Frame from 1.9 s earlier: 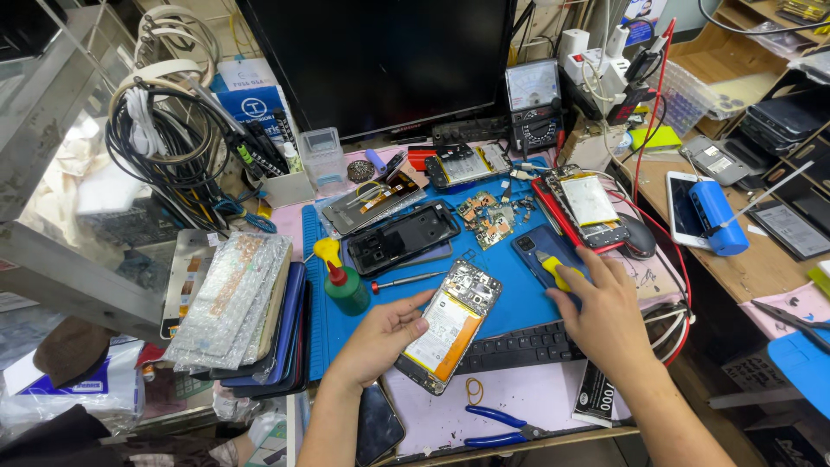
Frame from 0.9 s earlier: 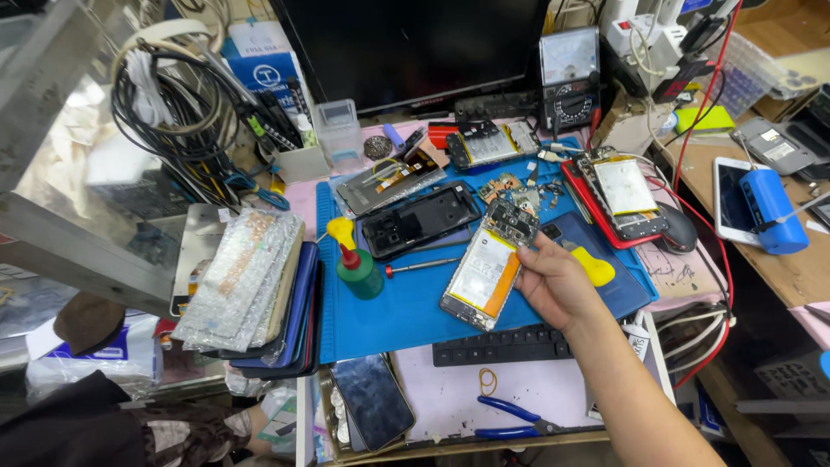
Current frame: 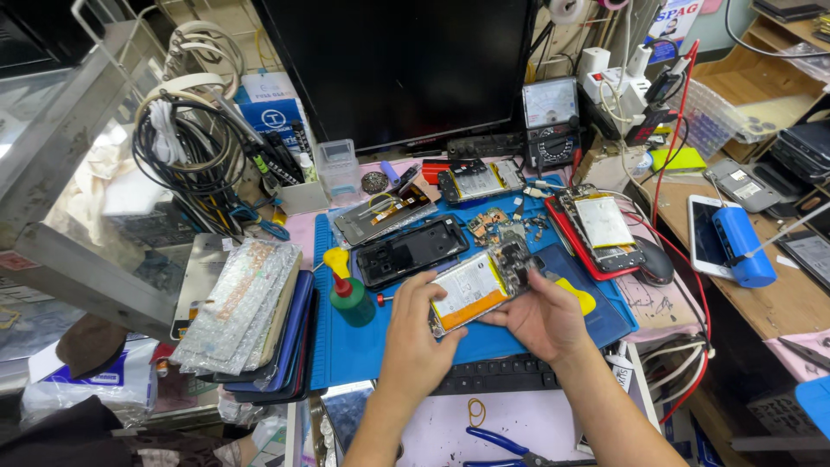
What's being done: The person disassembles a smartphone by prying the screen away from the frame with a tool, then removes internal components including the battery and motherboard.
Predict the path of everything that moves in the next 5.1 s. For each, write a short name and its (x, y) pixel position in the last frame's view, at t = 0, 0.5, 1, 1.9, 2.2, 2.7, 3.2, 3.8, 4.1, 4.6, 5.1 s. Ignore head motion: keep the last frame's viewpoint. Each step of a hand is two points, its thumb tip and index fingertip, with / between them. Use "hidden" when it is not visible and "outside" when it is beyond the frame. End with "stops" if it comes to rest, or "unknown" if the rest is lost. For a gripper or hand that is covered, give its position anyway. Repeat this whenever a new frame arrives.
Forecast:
opened smartphone with exposed white battery and orange pull tab: (477, 285) (468, 299) (467, 297) (471, 295) (472, 301) (469, 297) (470, 296) (473, 297) (478, 293) (481, 282) (480, 286)
left hand: (463, 334)/(442, 297) (449, 338)/(424, 314) (445, 329)/(429, 310) (434, 316)/(432, 314) (440, 333)/(438, 330) (459, 325)/(453, 324) (452, 349)/(458, 329) (493, 340)/(493, 330) (480, 351)/(484, 328) (454, 294)/(469, 302) (460, 315)/(459, 306)
right hand: (534, 270)/(497, 256) (523, 258)/(479, 264) (522, 258)/(480, 263) (516, 265)/(486, 261) (512, 270)/(491, 264) (510, 271)/(490, 264) (510, 268)/(490, 263) (514, 268)/(495, 264) (520, 266)/(501, 258) (527, 261)/(508, 251) (525, 266)/(512, 251)

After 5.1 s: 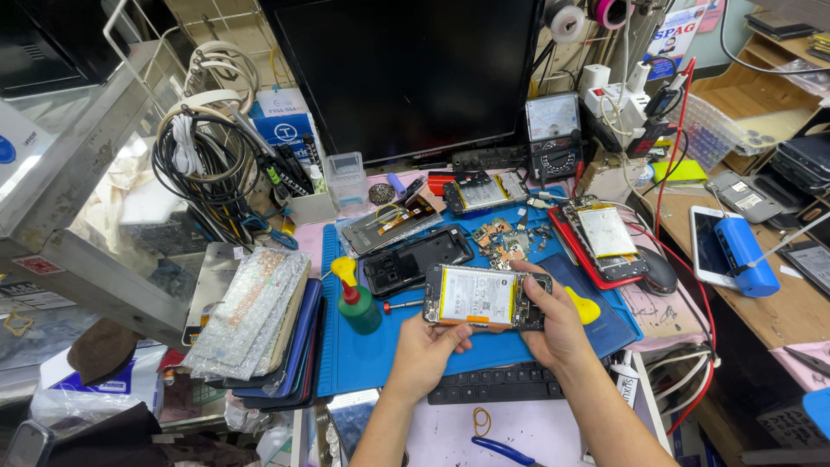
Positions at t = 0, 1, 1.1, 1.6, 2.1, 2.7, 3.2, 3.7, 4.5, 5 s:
opened smartphone with exposed white battery and orange pull tab: (486, 297) (492, 328) (493, 330) (498, 338) (499, 339) (495, 337) (492, 335) (496, 333) (492, 331) (490, 330)
left hand: (466, 326)/(466, 317) (473, 348)/(478, 341) (475, 349)/(479, 344) (479, 358)/(481, 352) (478, 360)/(482, 355) (478, 358)/(481, 352) stops
right hand: (531, 278)/(518, 263) (508, 318)/(499, 296) (509, 320)/(500, 300) (496, 312)/(489, 289) (491, 310)/(490, 300) (487, 308)/(484, 295) (487, 309)/(491, 303) (494, 309)/(509, 298) (497, 314)/(502, 306) (508, 301)/(512, 298)

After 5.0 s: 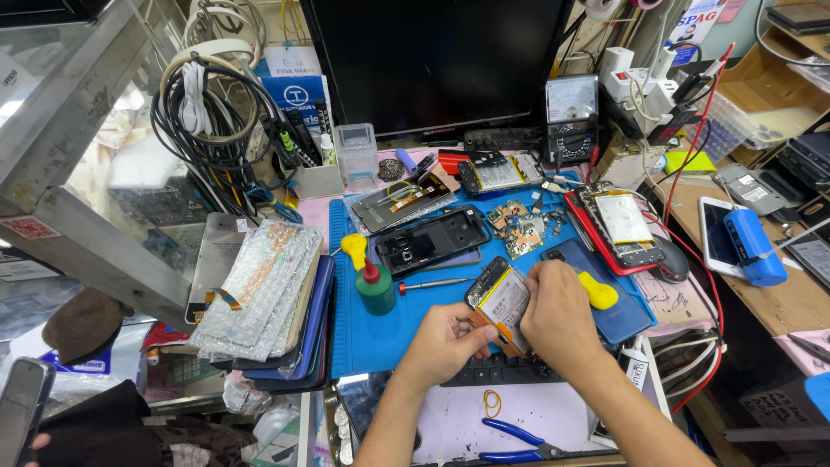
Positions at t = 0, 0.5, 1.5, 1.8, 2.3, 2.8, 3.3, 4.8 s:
opened smartphone with exposed white battery and orange pull tab: (511, 310) (512, 308) (513, 307) (510, 307) (514, 312) (510, 308) (518, 316) (503, 350)
left hand: (495, 332)/(497, 326) (492, 326)/(496, 322) (493, 325)/(497, 320) (491, 323)/(496, 317) (489, 320)/(494, 316) (488, 319)/(492, 315) (488, 319)/(492, 316) (484, 313)/(473, 319)
right hand: (531, 282)/(535, 279) (539, 303)/(543, 291) (535, 299)/(540, 295) (536, 292)/(540, 292) (540, 290)/(542, 289) (538, 301)/(545, 300) (550, 284)/(552, 285) (506, 316)/(498, 290)

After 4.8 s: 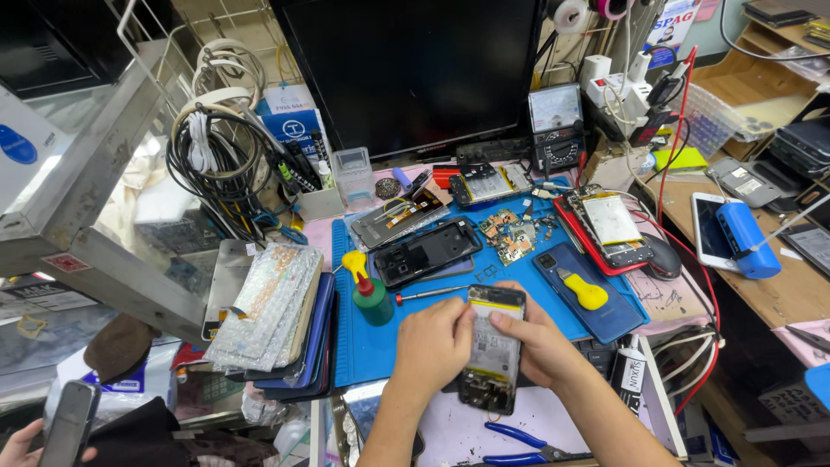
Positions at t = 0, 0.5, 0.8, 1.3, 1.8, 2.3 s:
opened smartphone with exposed white battery and orange pull tab: (493, 348) (483, 325) (485, 319) (482, 321) stops
left hand: (472, 312)/(463, 318) (469, 313)/(450, 307) (453, 307)/(452, 303) (466, 308)/(453, 301) (467, 312)/(452, 308) (461, 312)/(449, 308)
right hand: (494, 314)/(488, 290) (479, 294)/(465, 289) (479, 289)/(465, 283) (478, 303)/(458, 284) (475, 307)/(457, 287) (474, 309)/(456, 287)

